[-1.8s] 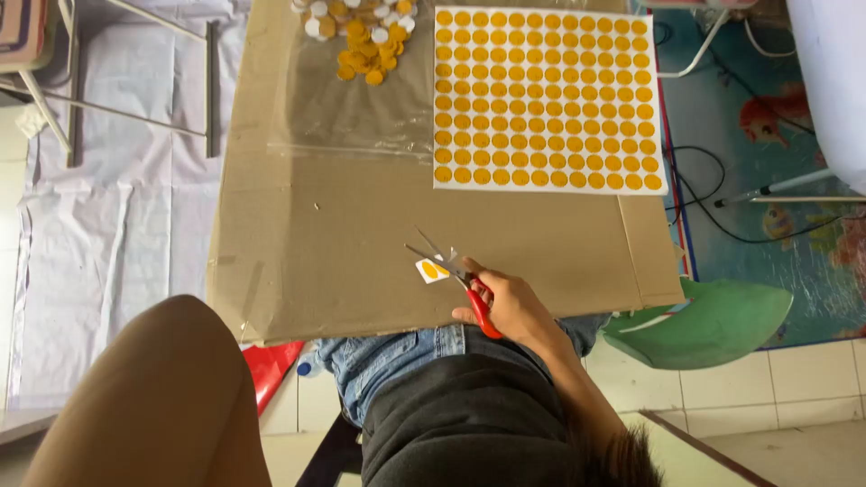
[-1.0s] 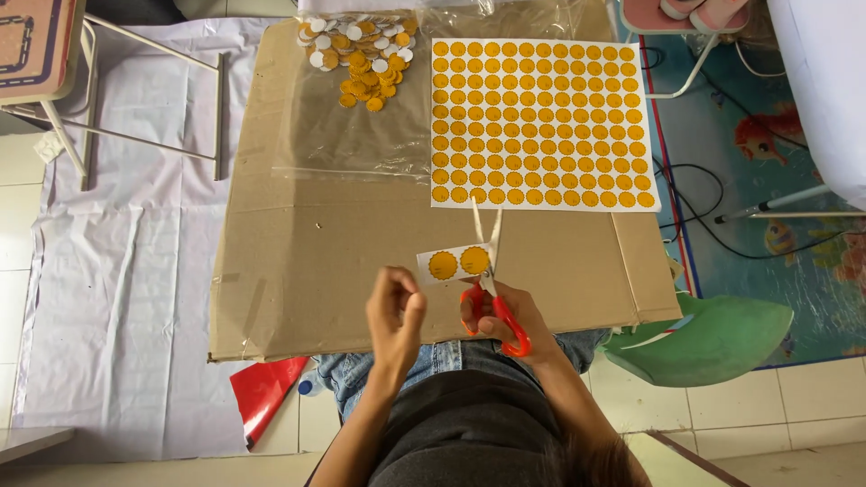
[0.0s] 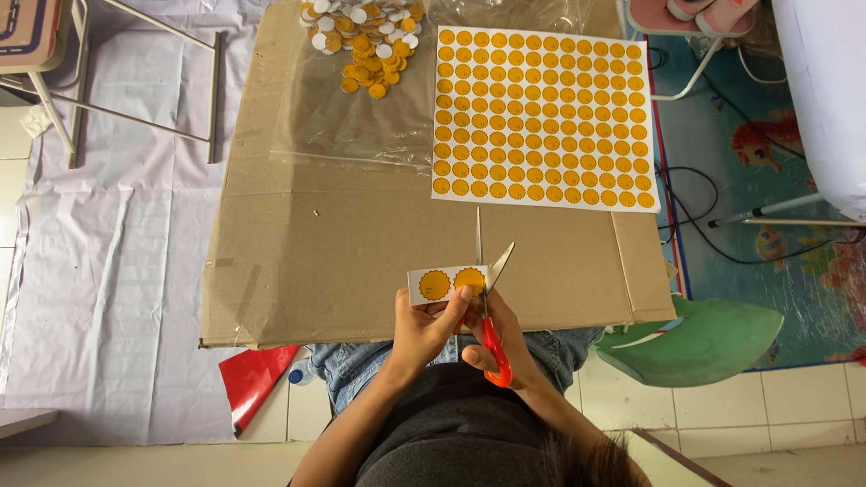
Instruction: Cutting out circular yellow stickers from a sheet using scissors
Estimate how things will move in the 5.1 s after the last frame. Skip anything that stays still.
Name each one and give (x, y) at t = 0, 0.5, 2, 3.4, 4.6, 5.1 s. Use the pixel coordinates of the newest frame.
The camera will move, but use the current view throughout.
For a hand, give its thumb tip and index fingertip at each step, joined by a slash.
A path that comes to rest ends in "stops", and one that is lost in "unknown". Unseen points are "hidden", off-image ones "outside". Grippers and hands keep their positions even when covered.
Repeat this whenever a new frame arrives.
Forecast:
left hand: (472, 289)/(471, 309) (474, 289)/(471, 325) (459, 303)/(459, 301) (465, 307)/(465, 305) (467, 304)/(466, 300) (478, 298)/(476, 310)
right hand: (460, 359)/(452, 282) (457, 365)/(450, 292) (482, 369)/(475, 338) (497, 378)/(469, 326) (489, 374)/(469, 326) (481, 370)/(462, 319)

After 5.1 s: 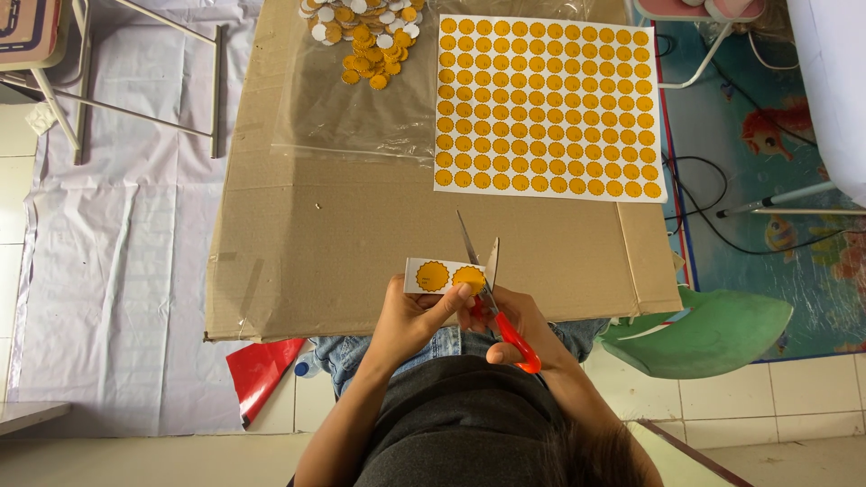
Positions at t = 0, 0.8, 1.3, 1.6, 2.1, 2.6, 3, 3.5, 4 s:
white strip with two yellow stickers: (447, 279) (449, 279) (441, 261) (446, 264) (446, 266) (452, 267) stops
left hand: (478, 292)/(476, 304) (482, 283)/(475, 311) (457, 269)/(425, 313) (457, 273)/(414, 316) (465, 274)/(416, 319) (475, 271)/(432, 321) (477, 270)/(433, 321) (469, 279)/(424, 324) (471, 283)/(421, 323)
right hand: (482, 363)/(463, 313) (475, 356)/(464, 305) (474, 356)/(459, 311) (483, 360)/(459, 306) (483, 362)/(458, 307) (477, 350)/(460, 303) (476, 356)/(461, 305) (496, 362)/(472, 317) (501, 366)/(481, 324)

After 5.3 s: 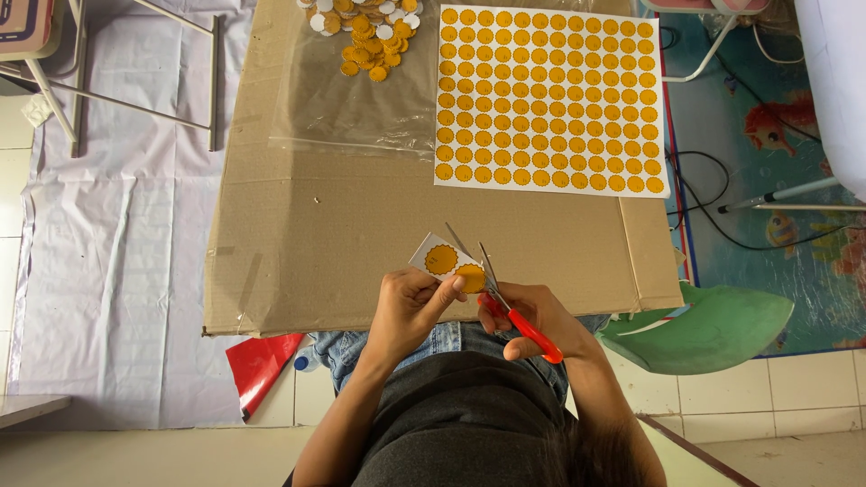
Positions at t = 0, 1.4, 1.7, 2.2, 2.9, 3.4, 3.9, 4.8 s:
left hand: (472, 278)/(423, 318) (471, 279)/(420, 318) (469, 271)/(439, 312) (466, 267)/(443, 306) (462, 268)/(446, 306) (473, 273)/(431, 316) (476, 279)/(425, 318) (478, 278)/(438, 328)
right hand: (499, 360)/(485, 329) (497, 362)/(471, 310) (492, 351)/(468, 310) (486, 351)/(470, 312) (487, 349)/(472, 312) (481, 353)/(465, 312) (487, 356)/(467, 312) (479, 359)/(463, 311)

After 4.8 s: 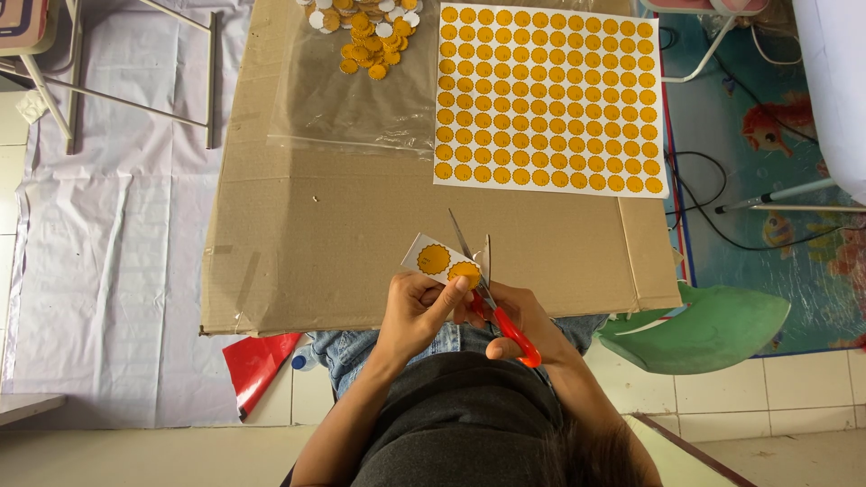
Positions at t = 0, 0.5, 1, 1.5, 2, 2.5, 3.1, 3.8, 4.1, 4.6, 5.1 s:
left hand: (479, 277)/(439, 327) (483, 275)/(459, 327) (484, 274)/(458, 330) (481, 275)/(464, 325) (474, 272)/(445, 317) (469, 279)/(421, 316) (470, 281)/(425, 317) (464, 288)/(442, 319) (462, 290)/(448, 317) (461, 292)/(455, 317) (469, 289)/(446, 320)
right hand: (480, 359)/(463, 310) (468, 350)/(455, 299) (467, 349)/(459, 303) (465, 349)/(460, 306) (469, 351)/(458, 309) (484, 356)/(457, 310) (481, 355)/(464, 313) (495, 365)/(466, 320) (495, 367)/(472, 325) (492, 366)/(476, 329) (490, 362)/(476, 325)

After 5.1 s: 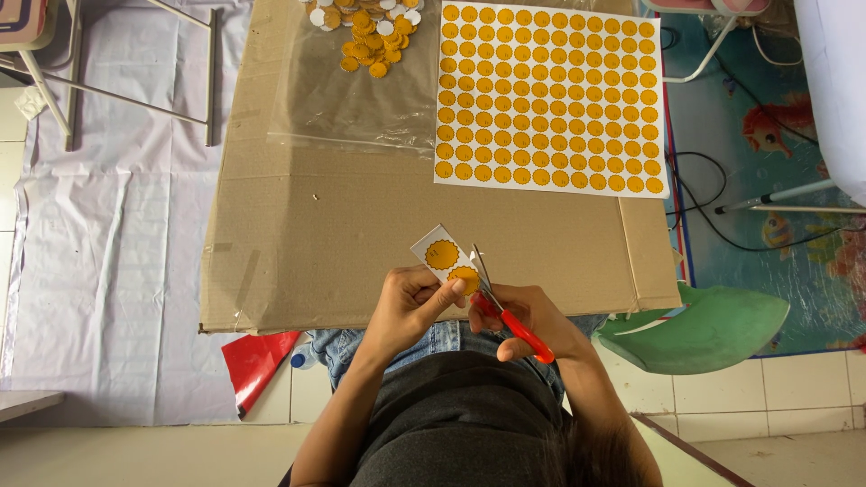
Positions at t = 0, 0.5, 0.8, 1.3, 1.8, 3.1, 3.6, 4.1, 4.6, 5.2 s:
white strip with two yellow stickers: (449, 264) (452, 265) (452, 265) (452, 265) (452, 267) (451, 277) (451, 284) (450, 284) (452, 283) (452, 278)
left hand: (470, 288)/(447, 319) (481, 289)/(433, 324) (485, 287)/(433, 321) (485, 281)/(454, 324) (481, 282)/(479, 317) (470, 298)/(410, 328) (463, 311)/(444, 340) (461, 312)/(452, 336) (462, 308)/(447, 335) (470, 302)/(441, 333)
right hand: (491, 362)/(477, 324) (495, 364)/(465, 310) (493, 364)/(465, 309) (487, 362)/(464, 311) (486, 359)/(467, 312) (507, 379)/(467, 320) (507, 383)/(467, 326) (505, 380)/(466, 328) (502, 378)/(466, 326) (502, 371)/(479, 330)

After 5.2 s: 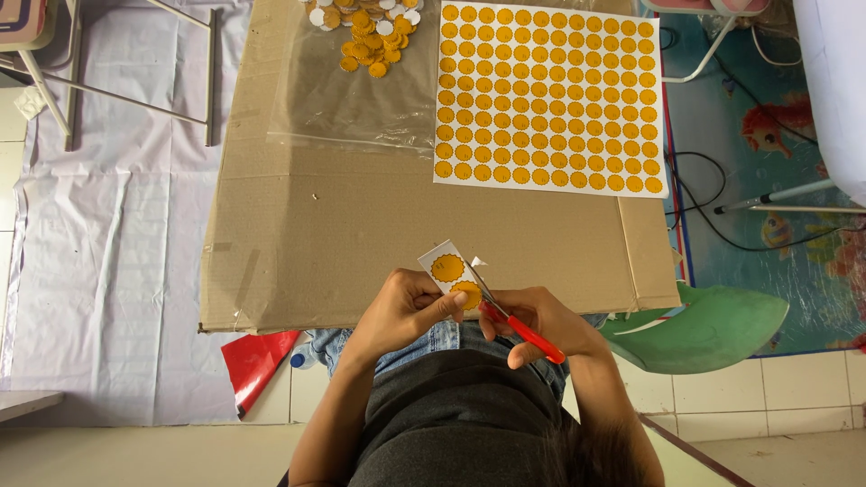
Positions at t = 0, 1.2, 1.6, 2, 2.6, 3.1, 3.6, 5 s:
white strip with two yellow stickers: (453, 277) (455, 270) (458, 256) (461, 261) (466, 264) (465, 265) (466, 268) (470, 271)
left hand: (471, 302)/(443, 333) (473, 285)/(471, 316) (455, 274)/(457, 300) (459, 278)/(453, 303) (461, 281)/(451, 307) (460, 282)/(448, 307) (460, 284)/(449, 309) (465, 285)/(455, 312)
right hand: (503, 371)/(479, 330) (489, 359)/(480, 326) (484, 354)/(478, 327) (494, 367)/(467, 320) (504, 374)/(474, 319) stops

